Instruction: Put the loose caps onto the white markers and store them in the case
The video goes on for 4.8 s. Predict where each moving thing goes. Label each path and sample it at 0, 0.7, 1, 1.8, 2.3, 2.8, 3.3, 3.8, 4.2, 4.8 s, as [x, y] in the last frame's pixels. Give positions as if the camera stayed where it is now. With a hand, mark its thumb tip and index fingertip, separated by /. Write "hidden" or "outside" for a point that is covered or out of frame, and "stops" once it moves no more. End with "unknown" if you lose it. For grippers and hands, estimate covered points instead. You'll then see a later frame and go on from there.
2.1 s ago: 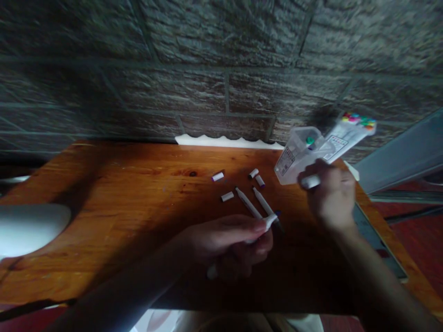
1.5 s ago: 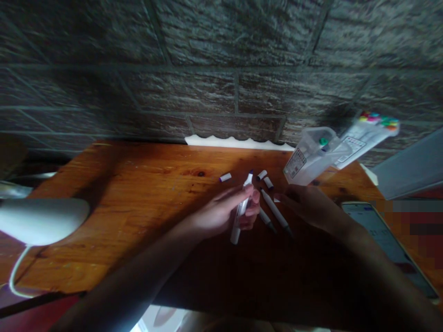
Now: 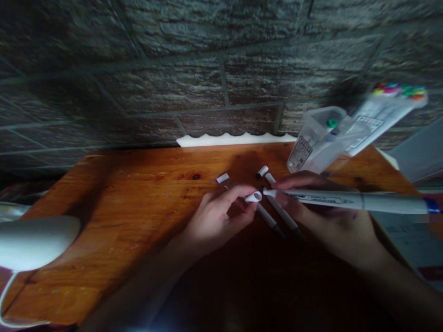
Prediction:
white dual-tip marker: [346, 200] [355, 185] [344, 211] [336, 255] [333, 275] [299, 203] [336, 187] [305, 221] [297, 215] [284, 207]
white dual-tip marker: [284, 215] [284, 215] [284, 215] [284, 215] [284, 215] [284, 215] [284, 215] [284, 215] [273, 214] [285, 209]
white marker cap: [253, 196] [254, 202] [253, 202] [239, 204] [239, 204] [239, 204] [239, 204] [239, 204] [239, 204] hidden
white cap with blue end: [422, 205] [423, 194] [421, 221] hidden hidden hidden [235, 204] [228, 193] [231, 193] [242, 189]
left hand: [256, 208]/[259, 196] [258, 210]/[262, 201] [256, 212]/[262, 201] [246, 210]/[250, 177] [281, 246]/[284, 237] [278, 229]/[275, 229] [243, 188]/[244, 217] [237, 197]/[235, 195] [238, 197]/[239, 197] [248, 197]/[250, 190]
right hand: [278, 198]/[279, 191] [294, 181]/[294, 172] [275, 208]/[275, 202] unknown

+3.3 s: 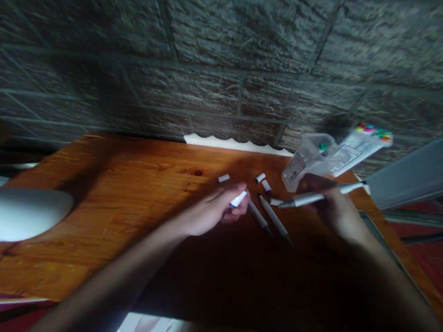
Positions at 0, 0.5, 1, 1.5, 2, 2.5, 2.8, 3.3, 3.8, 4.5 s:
white dual-tip marker: [322, 195] [293, 223] [288, 215] [283, 206] stops
white dual-tip marker: [274, 219] [274, 219] [270, 211] [291, 201] [317, 202] [308, 207] [327, 196] [312, 207] [327, 194] [316, 210]
white cap with blue end: [238, 199] [227, 192] [231, 192] [243, 189] [254, 200] [254, 197] [259, 201] [259, 204] [262, 207] [253, 205]
left hand: [248, 186]/[244, 212] [236, 197]/[234, 195] [237, 196]/[238, 196] [249, 196]/[251, 191] [256, 207]/[262, 204] [258, 206]/[263, 204] [261, 210]/[267, 209] [260, 209]/[265, 210] [262, 214]/[270, 214] [259, 213]/[260, 205]
right hand: [314, 178]/[311, 194] [278, 214]/[285, 218] [270, 213]/[279, 218] [298, 189]/[289, 181] [285, 205]/[282, 200] [278, 203]/[276, 191] [297, 194]/[294, 184] [277, 210]/[275, 200] [294, 193]/[293, 185] [281, 209]/[282, 205]

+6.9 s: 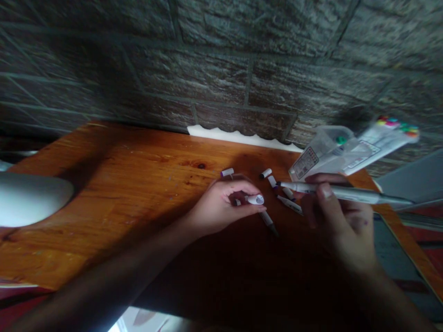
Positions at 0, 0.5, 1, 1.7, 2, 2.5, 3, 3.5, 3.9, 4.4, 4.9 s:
white dual-tip marker: [343, 193] [325, 230] [318, 221] [314, 230] [321, 236] [325, 226] [323, 230] [292, 199] [276, 211] [294, 214] [304, 211]
white cap with blue end: [255, 199] [254, 202] [257, 207] [255, 206] [256, 204] [253, 202] [262, 210] [251, 199] [242, 178] [238, 182] [238, 186]
left hand: [265, 210]/[262, 201] [259, 207]/[258, 205] [254, 204]/[256, 203] [252, 203]/[257, 203] [254, 203]/[257, 202] [254, 201]/[257, 201] [259, 207]/[262, 207] [254, 198]/[256, 198] [249, 184]/[249, 172] [244, 188]/[241, 186] [230, 179]/[233, 175]
right hand: [315, 188]/[307, 184] [284, 217]/[284, 214] [279, 211]/[279, 208] [278, 220]/[274, 215] [284, 216]/[284, 217] [283, 214]/[282, 209] [281, 214]/[284, 219] [283, 209]/[283, 203] [277, 217]/[278, 213] [287, 200]/[283, 208] [298, 189]/[296, 207]

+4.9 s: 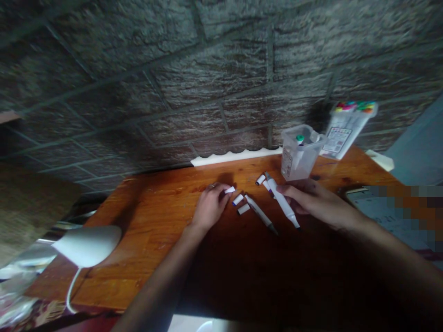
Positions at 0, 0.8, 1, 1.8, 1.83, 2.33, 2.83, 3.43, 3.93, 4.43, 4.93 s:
white dual-tip marker: [279, 200] [279, 200] [279, 200] [279, 200] [279, 200] [279, 200] [279, 200] [288, 203] [281, 199] [293, 166] [293, 188]
white dual-tip marker: [284, 204] [293, 182] [290, 190] [284, 205] [284, 205] [290, 192] [283, 195] [273, 215] stops
white cap with purple end: [230, 190] [248, 207] [247, 206] [245, 206] [244, 206] [243, 202] [236, 193] [235, 194] [241, 198] [245, 204] [250, 209]
left hand: [230, 194]/[233, 189] [252, 214]/[255, 207] [252, 213]/[254, 205] [251, 209]/[251, 202] [251, 209]/[251, 202] [248, 207]/[247, 200] [242, 197]/[241, 192] [242, 200]/[239, 192] [246, 205]/[245, 197] [252, 211]/[250, 202] [260, 218]/[255, 209]
right hand: [275, 188]/[283, 203] [270, 194]/[268, 185] [267, 202]/[263, 192] [262, 214]/[252, 202] [262, 214]/[252, 202] [272, 196]/[269, 190] [274, 204]/[269, 191] [288, 204]/[292, 204] [277, 195]/[275, 181] [280, 180]/[282, 196] [266, 196]/[266, 195]

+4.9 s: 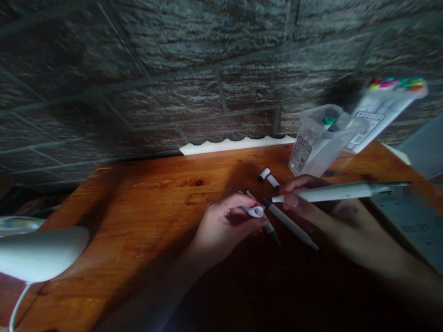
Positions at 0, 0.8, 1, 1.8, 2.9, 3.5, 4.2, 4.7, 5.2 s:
white dual-tip marker: [332, 193] [334, 198] [327, 205] [320, 201] [328, 205] [324, 208] [330, 207] [333, 204] [335, 192]
white cap with purple end: [255, 212] [255, 215] [254, 213] [254, 214] [255, 214] [257, 216] [257, 214] [261, 221] [258, 213]
left hand: [268, 224]/[261, 211] [268, 224]/[260, 218] [267, 222]/[261, 217] [265, 220]/[258, 218] [268, 221]/[261, 222] [270, 226]/[263, 225] [269, 223]/[263, 221] [271, 228]/[263, 226] [269, 222]/[265, 218]
right hand: [285, 200]/[283, 198] [282, 203]/[277, 194] [277, 211]/[273, 204] [275, 211]/[275, 210] [280, 214]/[273, 209] [284, 207]/[274, 199] [279, 214]/[275, 202] [288, 204]/[280, 196] [289, 197]/[285, 188]

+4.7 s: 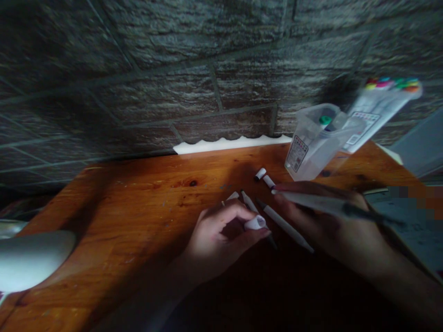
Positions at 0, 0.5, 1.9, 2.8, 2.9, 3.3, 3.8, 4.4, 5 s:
white dual-tip marker: [329, 206] [331, 194] [331, 167] [331, 224] [327, 226] [341, 194] [334, 224] [335, 216] [323, 230]
left hand: [266, 231]/[258, 229] [264, 225]/[260, 221] stops
right hand: [283, 205]/[275, 198] [284, 198]/[280, 189] [314, 168]/[291, 179] [279, 230]/[272, 217] [275, 232]/[267, 220] [292, 197]/[289, 191] [280, 227]/[275, 217] [284, 218]/[277, 206] [275, 223]/[266, 214]

